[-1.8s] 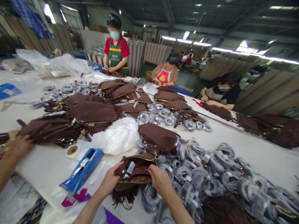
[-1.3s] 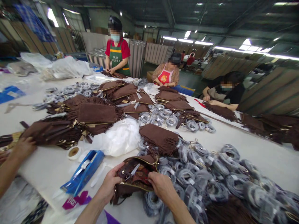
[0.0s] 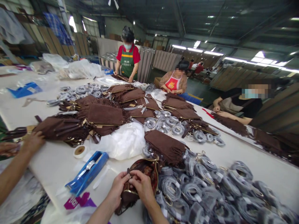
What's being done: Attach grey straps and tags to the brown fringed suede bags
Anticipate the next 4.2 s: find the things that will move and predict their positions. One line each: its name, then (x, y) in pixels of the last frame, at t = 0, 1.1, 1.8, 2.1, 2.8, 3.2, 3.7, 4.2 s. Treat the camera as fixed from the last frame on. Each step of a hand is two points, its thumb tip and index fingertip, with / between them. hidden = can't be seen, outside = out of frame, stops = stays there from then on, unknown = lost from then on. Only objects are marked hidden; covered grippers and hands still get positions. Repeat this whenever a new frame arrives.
brown fringed suede bag: (139, 180) (159, 202) (146, 188) (140, 183) (139, 190) (139, 189) (140, 191) (141, 191)
coiled grey strap: hidden hidden (151, 158) (119, 183) (122, 202) (120, 202) (122, 199) (124, 208)
left hand: (133, 174)/(131, 174) (176, 188)/(181, 191) (146, 156)/(150, 145) (123, 172)/(126, 163) (128, 202)/(131, 195) (126, 191)/(128, 194) (128, 190)/(129, 194) (132, 201)/(135, 200)
right hand: (131, 181)/(129, 176) (137, 206)/(134, 212) unknown

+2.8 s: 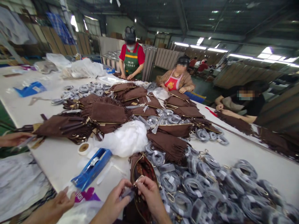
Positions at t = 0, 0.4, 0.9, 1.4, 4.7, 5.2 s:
coiled grey strap: (125, 196) (124, 196) (126, 193) (127, 202) hidden hidden
left hand: (132, 196)/(134, 189) (129, 186)/(132, 188) (131, 185)/(132, 188) (135, 196)/(138, 194) unknown
right hand: (136, 182)/(137, 187) (142, 184)/(140, 191) (140, 186)/(137, 193) (139, 193)/(135, 191) unknown

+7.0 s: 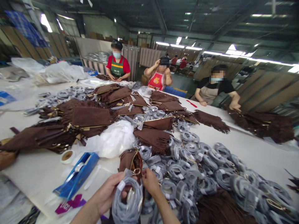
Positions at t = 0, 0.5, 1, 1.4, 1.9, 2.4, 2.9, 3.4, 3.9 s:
brown fringed suede bag: (131, 171) (124, 187) (124, 195) (120, 191) (126, 183) (121, 184) (118, 179) (122, 180) (123, 188)
coiled grey strap: (127, 200) (123, 189) (128, 189) (123, 188) (127, 182) (120, 182) (117, 178) (117, 182) (117, 186)
left hand: (130, 175)/(132, 177) (121, 170)/(122, 173) (112, 183)/(112, 183) (111, 194)/(109, 188) (107, 220)/(118, 187) (95, 195)/(104, 186) (93, 181)/(102, 173) (126, 189)/(138, 177) (150, 200)/(148, 197)
right hand: (142, 177)/(141, 174) (135, 182)/(136, 185) (137, 182)/(139, 186) (132, 181)/(131, 179) (135, 183)/(137, 182) (129, 199)/(129, 202) (141, 170)/(139, 170) (151, 190)/(153, 193) (149, 197)/(147, 195)

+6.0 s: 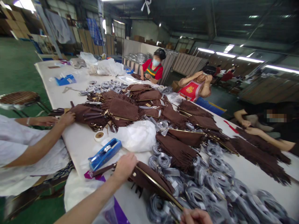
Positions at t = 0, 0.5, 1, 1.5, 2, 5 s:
brown fringed suede bag: (149, 179) (148, 179) (160, 133) (129, 110) stops
brown fringed suede bag: hidden hidden hidden outside outside (178, 179)
left hand: (137, 163)/(135, 166) (129, 186)/(141, 178) (145, 119)/(150, 119) (134, 146)/(136, 147) (126, 156)/(128, 159) (161, 186)/(170, 184)

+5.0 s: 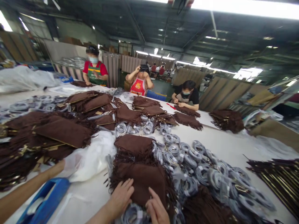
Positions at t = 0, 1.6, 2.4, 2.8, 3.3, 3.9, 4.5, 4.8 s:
brown fringed suede bag: (140, 180) (136, 203) (130, 198) (130, 202) (125, 211) (125, 211) (127, 206) (129, 208)
left hand: (128, 200)/(136, 191) (111, 198)/(110, 196) (102, 200)/(100, 211) (106, 196)/(102, 210) (100, 196)/(100, 207) (103, 205)/(113, 184) (107, 200)/(110, 197) (107, 202)/(111, 200)

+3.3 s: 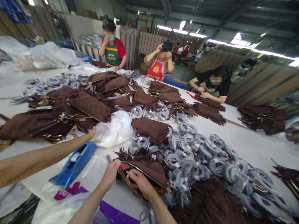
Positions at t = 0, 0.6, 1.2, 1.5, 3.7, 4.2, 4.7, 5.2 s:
brown fringed suede bag: (144, 175) (144, 175) (144, 173) (146, 174) hidden hidden (149, 172) (151, 175)
coiled grey strap: hidden hidden hidden hidden (142, 145) (124, 166) (121, 175) (123, 185)
left hand: (122, 160)/(121, 167) (124, 167)/(132, 154) (127, 164)/(129, 163) (127, 166)/(130, 165) (136, 143)/(140, 140) (125, 146)/(124, 144) (131, 151)/(129, 157) (136, 161)/(136, 168)
right hand: (128, 172)/(128, 180) (133, 162)/(134, 167) (133, 167)/(132, 176) (135, 167)/(133, 176) unknown

